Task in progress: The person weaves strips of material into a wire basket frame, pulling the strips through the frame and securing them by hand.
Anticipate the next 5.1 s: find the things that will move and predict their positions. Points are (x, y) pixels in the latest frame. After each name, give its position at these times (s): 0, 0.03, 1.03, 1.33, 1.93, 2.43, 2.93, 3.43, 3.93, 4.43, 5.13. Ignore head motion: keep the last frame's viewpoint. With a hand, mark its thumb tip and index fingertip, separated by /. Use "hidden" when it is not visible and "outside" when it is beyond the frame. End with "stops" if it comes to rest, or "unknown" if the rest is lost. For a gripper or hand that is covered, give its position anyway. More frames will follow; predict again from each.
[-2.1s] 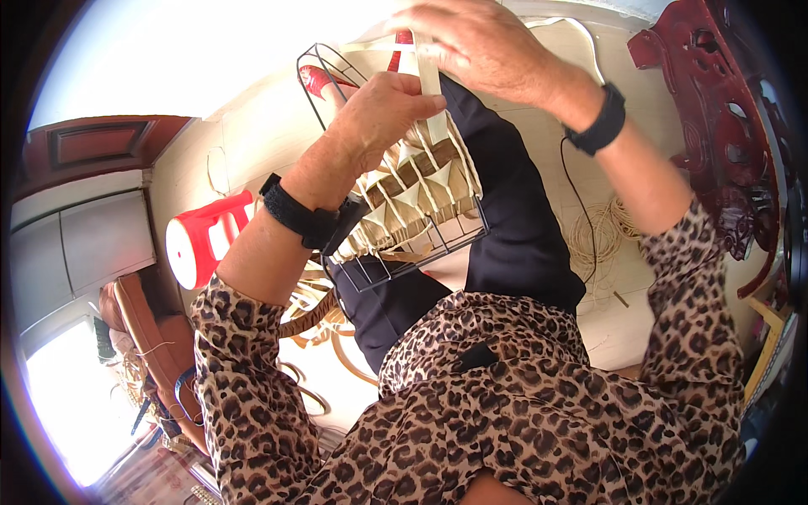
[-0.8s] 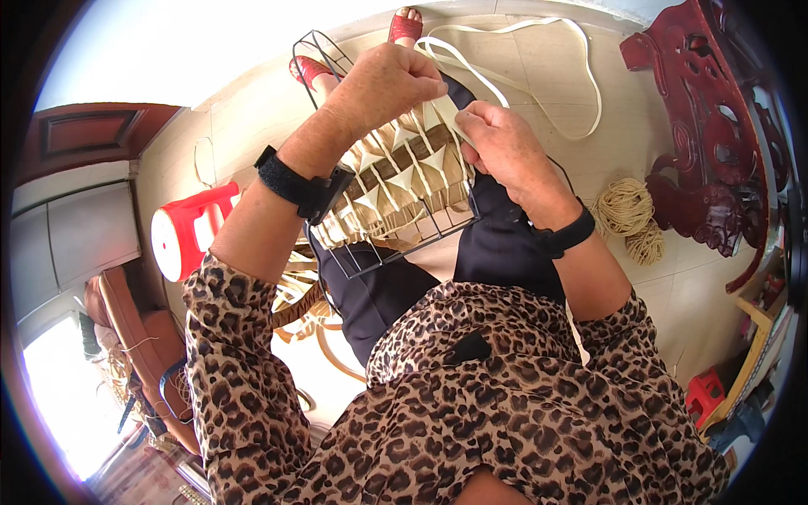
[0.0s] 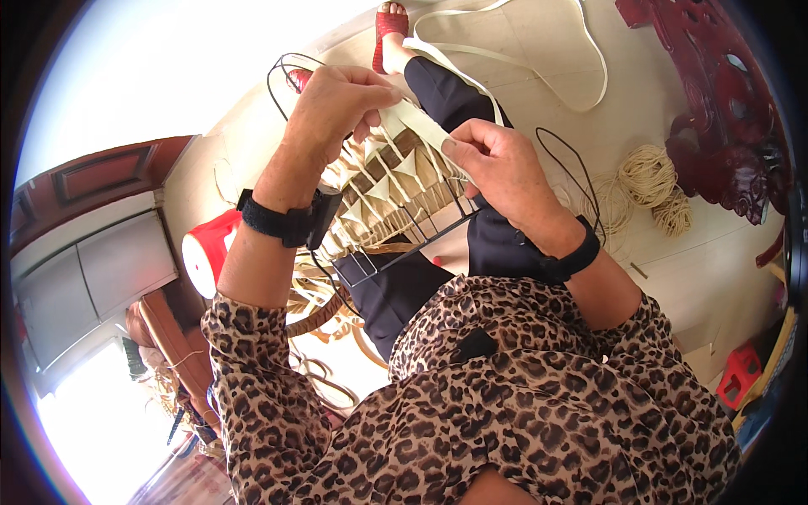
partly woven wire basket frame: (385, 183) (385, 182) (396, 194) (396, 199) (405, 177) (431, 173) (397, 160) (409, 160) (411, 157) (411, 148) (404, 138)
long cream weaving strip: (425, 126) (424, 125) (462, 152) (466, 180) (424, 108) (431, 105) (434, 141) (413, 115) (419, 122) (418, 115) (413, 93)
left hand: (403, 83)/(401, 88) (401, 83)/(400, 87) (437, 113)/(448, 106) (441, 115)/(451, 111) (433, 82)/(430, 72) (419, 116)/(415, 106) (419, 166)/(443, 146) (409, 169)/(399, 131) (413, 165)/(403, 135) (405, 154)/(395, 129) (404, 156)/(390, 123)
right hand: (453, 137)/(455, 145) (453, 134)/(455, 141) (502, 163)/(493, 150) (508, 189)/(503, 181) (448, 105)/(443, 88) (436, 111)/(417, 88) (450, 164)/(427, 176) (421, 121)/(423, 119) (418, 118)/(427, 122) (421, 120)/(433, 119) (405, 91)/(414, 93)

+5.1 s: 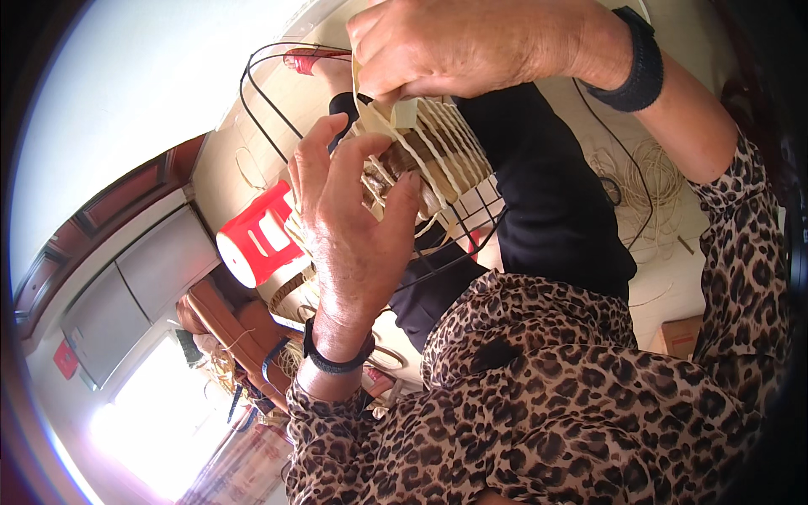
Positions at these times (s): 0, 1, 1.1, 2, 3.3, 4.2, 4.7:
partly woven wire basket frame: (404, 162) (379, 191) (379, 192) (393, 189) (412, 195) (393, 247) (443, 195)
long cream weaving strip: (404, 114) (415, 126) (418, 125) (429, 133) (415, 86) (376, 226) (411, 175)
left hand: (410, 171)/(387, 138) (393, 220)/(363, 189) (395, 217)/(369, 190) (415, 205)/(402, 187) (399, 88)/(406, 60) (314, 180)/(320, 137) (351, 129)/(366, 89)
right hand: (393, 116)/(405, 111) (431, 136)/(424, 130) (432, 133)/(423, 126) (449, 140)/(444, 136) (444, 108)/(429, 112) (366, 213)/(355, 220) (401, 149)/(393, 152)

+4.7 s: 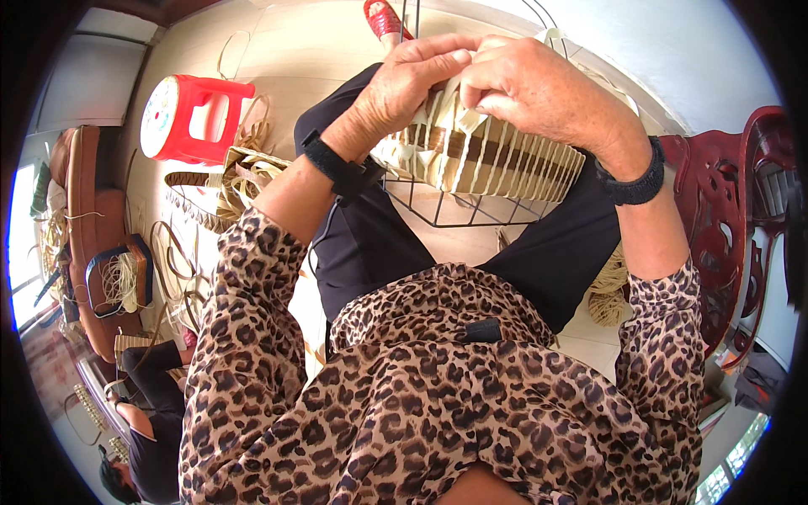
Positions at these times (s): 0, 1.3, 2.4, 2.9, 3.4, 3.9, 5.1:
partly woven wire basket frame: (480, 151) (426, 140) (439, 142) (438, 141) (429, 136) (424, 130) (438, 135)
long cream weaving strip: (467, 116) (452, 191) (497, 90) (481, 91) (482, 113) (472, 93) (484, 78)
left hand: (473, 44)/(493, 38) (454, 181)/(459, 199) (456, 166)/(442, 156) (476, 199)/(461, 158) (478, 193)/(455, 147) (473, 185)/(464, 135) (430, 154)/(436, 142)
right hand: (493, 89)/(484, 86) (462, 152)/(457, 136) (487, 103)/(484, 95) (472, 100)/(476, 98) (471, 107)/(480, 87) (473, 98)/(473, 92) (482, 79)/(476, 72)

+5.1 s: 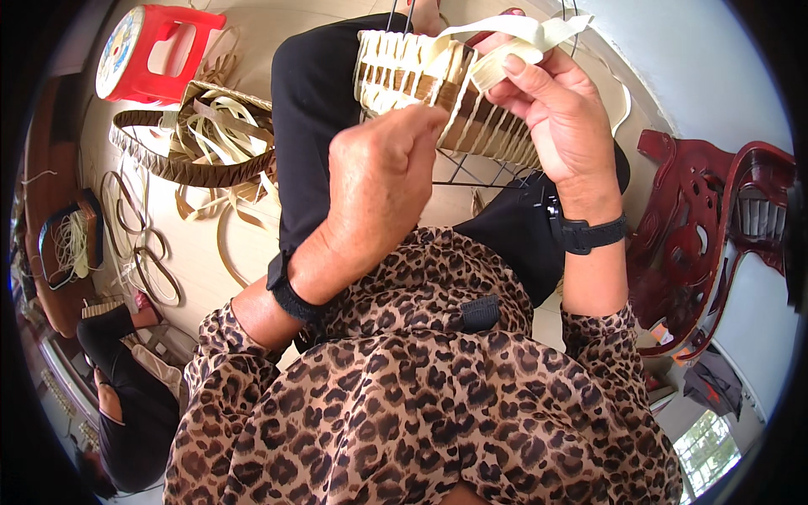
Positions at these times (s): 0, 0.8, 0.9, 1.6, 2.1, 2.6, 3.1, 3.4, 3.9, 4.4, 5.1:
partly woven wire basket frame: (452, 98) (462, 103) (464, 104) (461, 107) (448, 99) (444, 90) (446, 79) (446, 77) (448, 75) (450, 76) (459, 88)
long cream weaving strip: (518, 48) (483, 27) (473, 24) (457, 45) (478, 46) (495, 47) (490, 30) (505, 33) (506, 42) stops
left hand: (439, 118)/(447, 106) (440, 88)/(450, 77) (436, 93)/(449, 75) (417, 100)/(440, 75) (421, 121)/(436, 116) (477, 148)/(463, 102) (466, 129)/(464, 78) (472, 129)/(459, 76) (482, 133)/(479, 74) (486, 128)/(483, 76) (483, 130)/(482, 105)
right hand: (517, 48)/(508, 39) (509, 38)/(500, 30) (498, 36)/(491, 27) (465, 44)/(476, 32) (477, 49)/(483, 42) (493, 48)/(497, 45) (488, 32)/(489, 29) (498, 27)/(497, 29) (503, 34)/(503, 34) (509, 37)/(515, 28) (498, 53)/(506, 44)

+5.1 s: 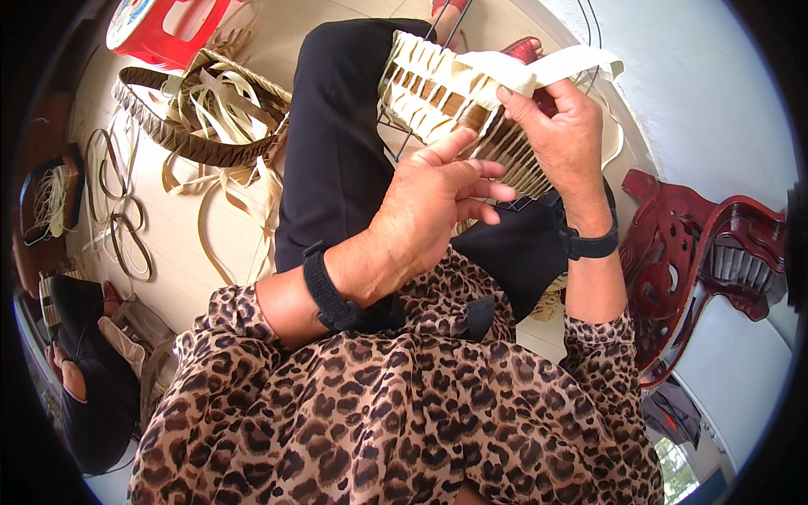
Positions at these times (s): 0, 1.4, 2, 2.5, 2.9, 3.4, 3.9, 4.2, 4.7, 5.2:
partly woven wire basket frame: (467, 107) (463, 116) (482, 117) (472, 118) (462, 114) (464, 111) (468, 112) (465, 109) (481, 109) (491, 108)
long cream weaving strip: (520, 76) (508, 86) (518, 90) (519, 98) (509, 86) (511, 81) (518, 86) (521, 90) (570, 114) (584, 127)
left hand: (484, 151)/(484, 127) (446, 110)/(459, 91) (463, 112)/(473, 90) (463, 120)/(438, 112) (455, 114)/(432, 113) (456, 106)/(436, 104) (467, 116)/(450, 96) (456, 138)/(426, 134) (480, 162)/(478, 160) (493, 172)/(488, 166)
right hand: (510, 82)/(519, 75) (502, 82)/(513, 74) (516, 86)/(526, 77) (511, 89)/(520, 74) (500, 89)/(510, 78) (497, 88)/(506, 88) (500, 98)/(511, 94) (504, 104)/(513, 97) (540, 116)/(542, 105) (552, 127)/(557, 103)

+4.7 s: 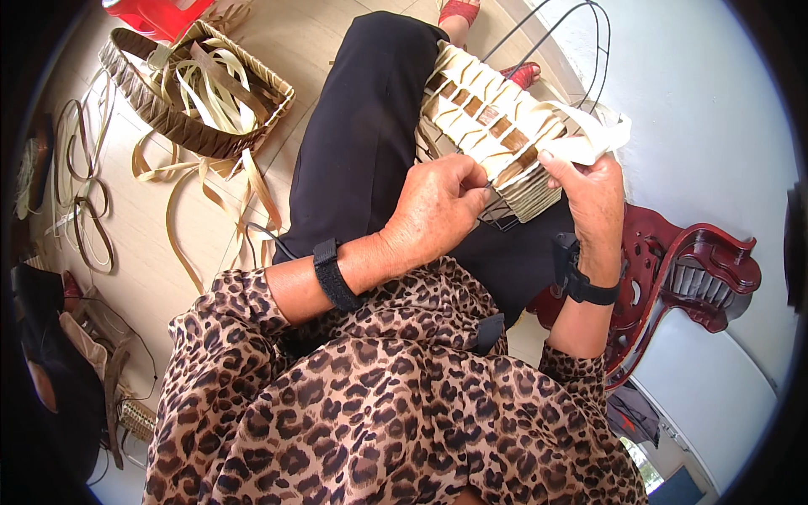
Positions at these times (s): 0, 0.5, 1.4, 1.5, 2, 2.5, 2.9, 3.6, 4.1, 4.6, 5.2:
partly woven wire basket frame: (495, 129) (506, 130) (508, 121) (492, 113) (492, 111) (492, 120) (483, 131) (485, 134) (489, 132) (491, 130) (487, 122)
long cream weaving strip: (578, 146) (591, 161) (584, 166) (570, 153) (569, 146) (564, 155) (560, 148) (564, 147) (546, 128) (551, 128) (543, 118)
woven basket with brown handle holding strips: (215, 91) (215, 91) (215, 91) (215, 91) (215, 91) (215, 91) (215, 91) (169, 113) (190, 105) (238, 92) (238, 92)
left hand: (487, 181)/(484, 178) (500, 192)/(495, 185) (547, 146)/(528, 148) (541, 140)/(521, 143) (537, 135)/(512, 137) (522, 146)/(506, 142) (173, 108)/(124, 75) unknown
right hand: (552, 144)/(552, 134) (563, 157)/(568, 135) (561, 156)/(558, 149) (558, 147)/(552, 142) (553, 139)/(553, 129) (547, 150)/(546, 141) (540, 147)/(537, 135) (548, 145)/(543, 133) (540, 137)/(531, 125) (544, 125)/(546, 120) (538, 118)/(545, 111)

